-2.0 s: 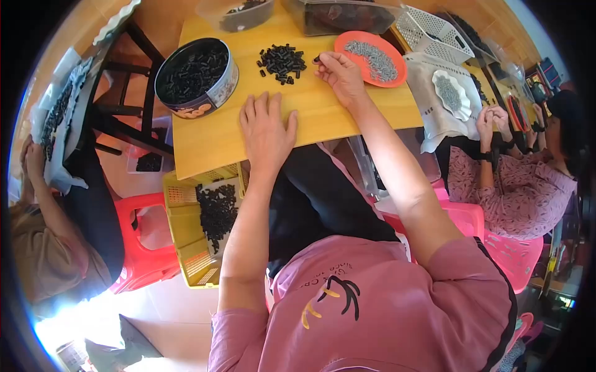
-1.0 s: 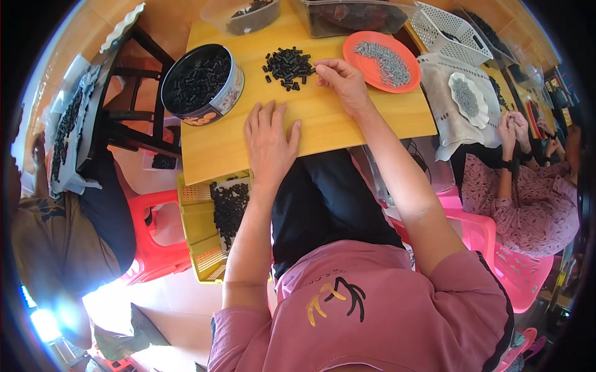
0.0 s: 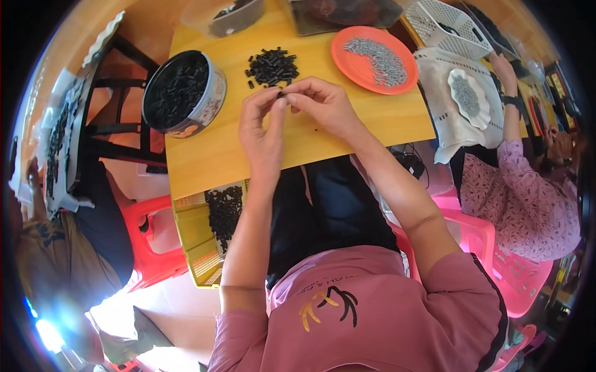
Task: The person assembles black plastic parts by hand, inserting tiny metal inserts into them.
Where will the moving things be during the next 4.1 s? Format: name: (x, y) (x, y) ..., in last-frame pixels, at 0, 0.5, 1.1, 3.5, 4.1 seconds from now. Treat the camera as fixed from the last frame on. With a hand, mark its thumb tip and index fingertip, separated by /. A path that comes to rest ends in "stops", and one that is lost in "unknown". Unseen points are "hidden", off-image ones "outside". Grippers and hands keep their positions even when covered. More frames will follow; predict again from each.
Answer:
black plastic sleeve: (281, 94) (257, 113) (268, 120) (288, 120) (281, 128)
left hand: (281, 101)/(276, 92) (258, 119)/(255, 112) (267, 126)/(266, 118) (288, 126)/(285, 116) (280, 134)/(279, 124)
right hand: (291, 97)/(286, 90) (333, 130)/(330, 124) (365, 67)/(366, 61) (290, 117)/(287, 118) (279, 118)/(284, 121)

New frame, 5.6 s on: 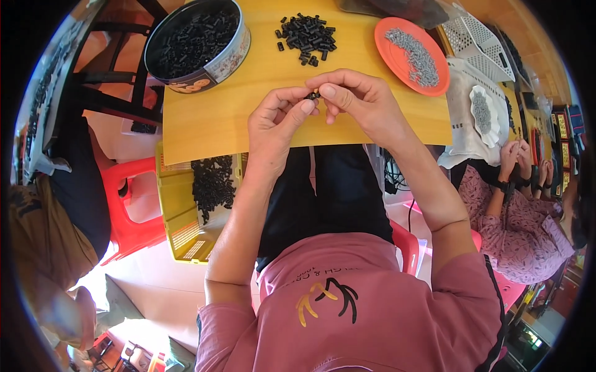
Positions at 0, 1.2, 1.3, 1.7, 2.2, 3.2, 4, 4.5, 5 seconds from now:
black plastic sleeve: (310, 96) (317, 91) (321, 92) (335, 105) hidden hidden hidden hidden hidden
small black plastic cap: (317, 94) (327, 87) (330, 89) (344, 102) hidden hidden hidden hidden hidden
black plastic sleeve: (314, 61) (314, 61) (314, 61) (314, 61) (314, 61) (314, 61) (327, 67) (323, 68) (310, 81)
left hand: (310, 103)/(307, 91) (316, 100)/(313, 86) (319, 102)/(317, 87) (337, 111)/(338, 92) (334, 123)/(335, 107) (272, 178)/(275, 164) (322, 73)/(321, 62) (319, 72)/(319, 66) (305, 89)/(304, 80)
right hand: (325, 87)/(311, 88) (345, 73)/(325, 88) (349, 76)/(325, 97) (354, 87)/(335, 108) (339, 98)/(324, 118) (323, 72)/(328, 67) (337, 68)/(341, 64) (336, 68)/(340, 64) (340, 67)/(343, 60)

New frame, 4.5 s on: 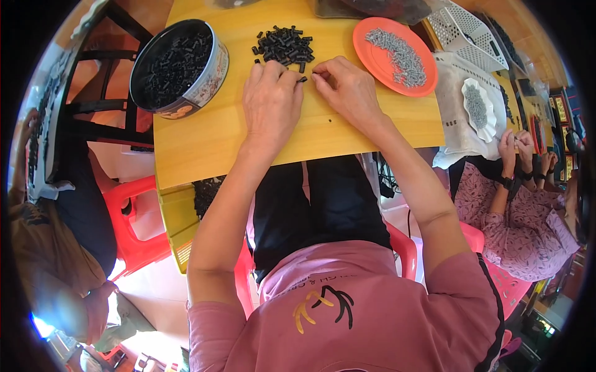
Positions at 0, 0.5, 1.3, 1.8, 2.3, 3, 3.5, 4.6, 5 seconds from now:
black plastic sleeve: (302, 80) (289, 96) (278, 103) (270, 108) (278, 112) (294, 103) stops
small black plastic cap: hidden (313, 75) (313, 74) (313, 74) (313, 74) (313, 74) (313, 74) (307, 94) (308, 95)
left hand: (299, 85)/(297, 79) (286, 104)/(284, 95) (254, 108)/(251, 97) (269, 114)/(266, 102) (276, 120)/(276, 109) (294, 112)/(292, 99) stops
right hand: (316, 78)/(321, 73) (320, 77)/(322, 69) (264, 101)/(262, 94) (378, 33)/(379, 27) (395, 61)/(395, 57) (337, 69)/(329, 58) (302, 109)/(297, 95) (314, 98)/(299, 89) (314, 98)/(300, 91)

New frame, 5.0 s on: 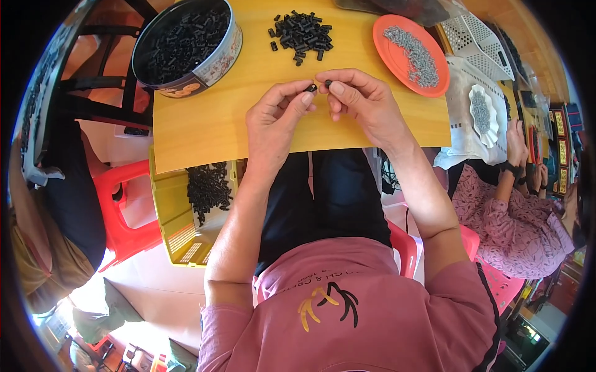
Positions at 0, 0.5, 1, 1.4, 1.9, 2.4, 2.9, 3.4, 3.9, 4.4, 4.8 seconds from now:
black plastic sleeve: (311, 88) (314, 92) (309, 92) (318, 92) (340, 116) (243, 154) hidden hidden hidden hidden hidden
black plastic sleeve: (320, 55) (320, 55) (320, 55) (320, 55) (320, 55) (320, 55) (322, 61) (330, 73) (337, 87) (338, 96) (330, 95)
left hand: (309, 97)/(309, 82) (311, 100)/(311, 85) (310, 97)/(310, 88) (314, 101)/(315, 88) (333, 125)/(336, 108) (243, 162)/(241, 148) (210, 195)/(206, 183) (311, 100)/(312, 88) (333, 99)/(332, 83) (329, 101)/(329, 90) (324, 102)/(325, 93)
right hand: (334, 86)/(319, 78) (330, 86)/(321, 84) (318, 89)/(316, 86) (348, 77)/(325, 91) (351, 100)/(334, 122) (306, 88)/(302, 96) (330, 63)/(326, 58) (333, 82)/(332, 70) (345, 94)/(344, 80) (345, 106)/(341, 93) (413, 69)/(412, 64)

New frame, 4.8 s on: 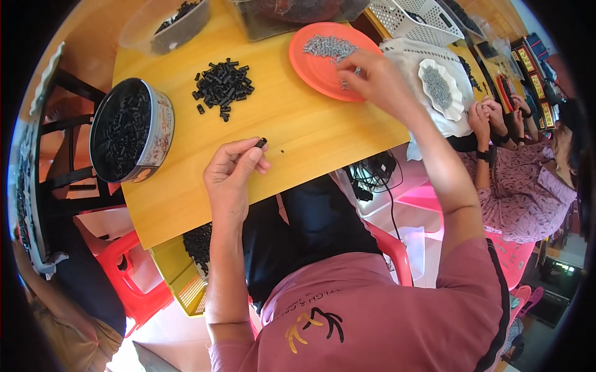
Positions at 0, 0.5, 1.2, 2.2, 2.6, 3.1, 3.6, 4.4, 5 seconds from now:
black plastic sleeve: (261, 143) (252, 142) (250, 142) (237, 140) (227, 155) (228, 153) (232, 158) (231, 150) (244, 162)
small black plastic cap: hidden (226, 119) (226, 119) (226, 119) (227, 115) (240, 121) (240, 150) (244, 140) (259, 155)
left hand: (258, 151)/(258, 141) (247, 149)/(247, 138) (248, 147)/(248, 135) (238, 145)/(238, 133) (229, 160)/(229, 148) (230, 158)/(229, 146) (233, 159)/(231, 148) (235, 152)/(229, 144) (251, 163)/(242, 153)
right hand: (343, 77)/(341, 71) (343, 70)/(342, 64) (329, 54)/(317, 58) (252, 141)/(248, 126) (235, 118)/(234, 107) (245, 118)/(238, 113) (243, 140)/(239, 140) (253, 126)/(245, 136) (261, 132)/(250, 159)

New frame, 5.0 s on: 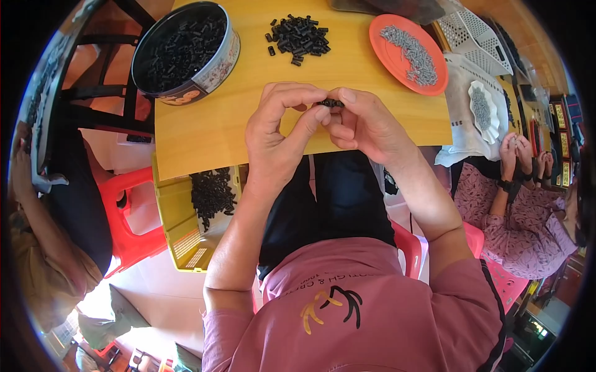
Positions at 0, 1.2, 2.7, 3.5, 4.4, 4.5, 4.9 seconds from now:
black plastic sleeve: (296, 62) (296, 62) (295, 58) (303, 67) (310, 75) stops
left hand: (322, 110)/(320, 96) (326, 128)/(327, 113) (285, 77)/(290, 67) (294, 77)/(293, 67) (311, 83)/(303, 74) (311, 82)/(303, 77) (304, 84)/(298, 79)
right hand: (344, 84)/(321, 107) (330, 105)/(329, 128) (307, 67)/(308, 61) (310, 75)/(309, 66) (317, 73)/(305, 72) (319, 73)/(305, 72) (320, 84)/(311, 74)

